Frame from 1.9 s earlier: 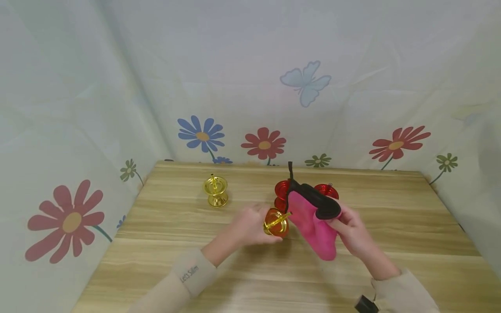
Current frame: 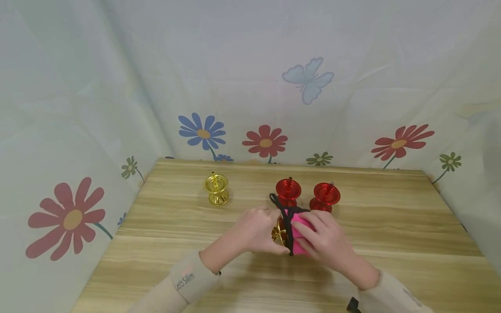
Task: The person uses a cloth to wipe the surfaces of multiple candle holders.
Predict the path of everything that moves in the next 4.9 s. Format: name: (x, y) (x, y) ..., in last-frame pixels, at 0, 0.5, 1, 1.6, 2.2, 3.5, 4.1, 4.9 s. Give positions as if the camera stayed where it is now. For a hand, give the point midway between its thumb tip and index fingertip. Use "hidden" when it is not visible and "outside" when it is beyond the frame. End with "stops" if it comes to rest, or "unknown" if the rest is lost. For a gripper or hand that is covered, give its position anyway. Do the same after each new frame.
pink cloth with black trim: (297, 229) (298, 239) (300, 245) (305, 250) (307, 251) (308, 246) (308, 242) (307, 239)
right hand: (287, 227) (283, 228) (278, 231) (282, 234) (281, 237) (278, 226) stops

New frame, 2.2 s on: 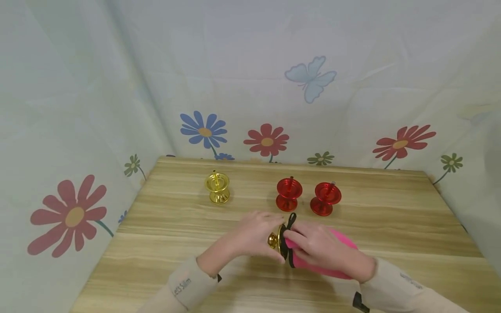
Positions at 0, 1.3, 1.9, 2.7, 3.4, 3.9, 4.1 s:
pink cloth with black trim: (308, 250) (309, 245) (309, 241) (308, 238) (316, 234) (311, 237) (306, 241)
gold candle holder: (276, 240) (276, 230) (277, 227) (274, 228) (267, 222) (272, 221) (271, 220)
left hand: (281, 236) (277, 226) (278, 223) (277, 226) (270, 220) (275, 217) (275, 216)
right hand: (282, 237) (279, 225) (279, 224) (279, 224) (292, 212) (289, 213) (288, 214)

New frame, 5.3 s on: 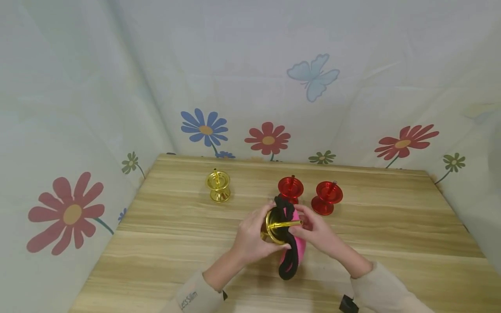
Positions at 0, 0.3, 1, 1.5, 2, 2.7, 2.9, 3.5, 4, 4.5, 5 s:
pink cloth with black trim: (292, 241) (297, 248) (305, 245) (305, 251) (305, 246) (304, 246) (304, 246) (303, 241) (303, 253) (300, 246) (305, 249)
gold candle holder: (274, 226) (275, 231) (274, 231) (275, 239) (277, 235) (278, 229) (278, 229) (279, 225) (275, 240) (278, 225) (277, 239)

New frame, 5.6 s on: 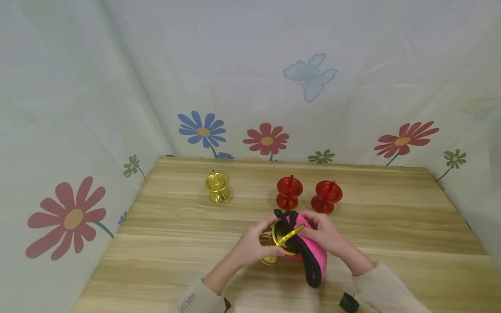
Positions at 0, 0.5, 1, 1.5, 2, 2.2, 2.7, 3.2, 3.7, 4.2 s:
pink cloth with black trim: (305, 248) (302, 228) (297, 226) (289, 236) (284, 238) (283, 239) (291, 245) (293, 245) (294, 248) (295, 244)
gold candle holder: (276, 242) (268, 227) (268, 215) (268, 213) (270, 213) (271, 213) (277, 218) (278, 215) stops
left hand: (279, 230) (263, 216) (262, 204) (261, 202) (265, 203) (267, 203) (270, 203) (267, 200) (263, 198) (268, 200)
right hand: (288, 222) (304, 212) (303, 212) (296, 222) (284, 218) (281, 219) (279, 218) (283, 219) stops

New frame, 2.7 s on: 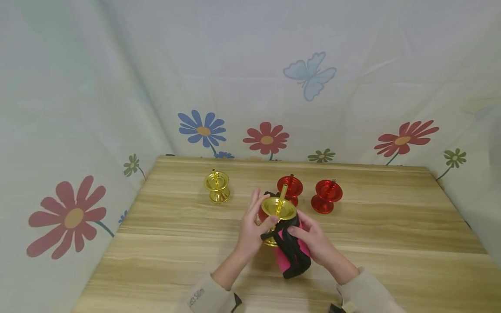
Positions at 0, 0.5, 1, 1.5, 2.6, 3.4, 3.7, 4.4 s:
pink cloth with black trim: (291, 244) (293, 244) (294, 247) (295, 243) (300, 243) stops
right hand: (279, 217) (283, 218) (284, 219) (286, 216) stops

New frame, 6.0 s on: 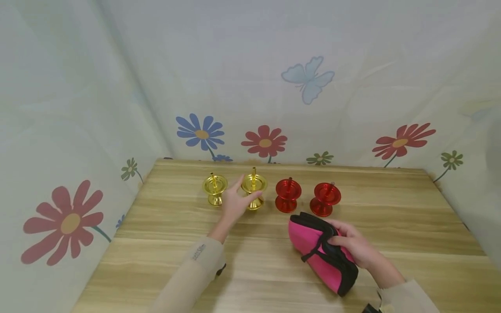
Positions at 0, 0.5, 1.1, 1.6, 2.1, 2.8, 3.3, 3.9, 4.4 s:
pink cloth with black trim: (322, 252) (323, 253) (323, 252) (324, 253) (326, 251) (331, 252) (333, 252) (342, 237) (340, 225)
red candle holder: (287, 195) (287, 195) (287, 195) (287, 195) (287, 195) (289, 194) (289, 194) (290, 204) (294, 224)
left hand: (248, 182) (248, 181) (246, 182) (244, 181) (270, 181) (280, 188) (281, 189) (285, 201) (288, 222)
right hand: (316, 231) (317, 232) (316, 232) (318, 231) (320, 230) (325, 230) (328, 230) (342, 219) (345, 211)

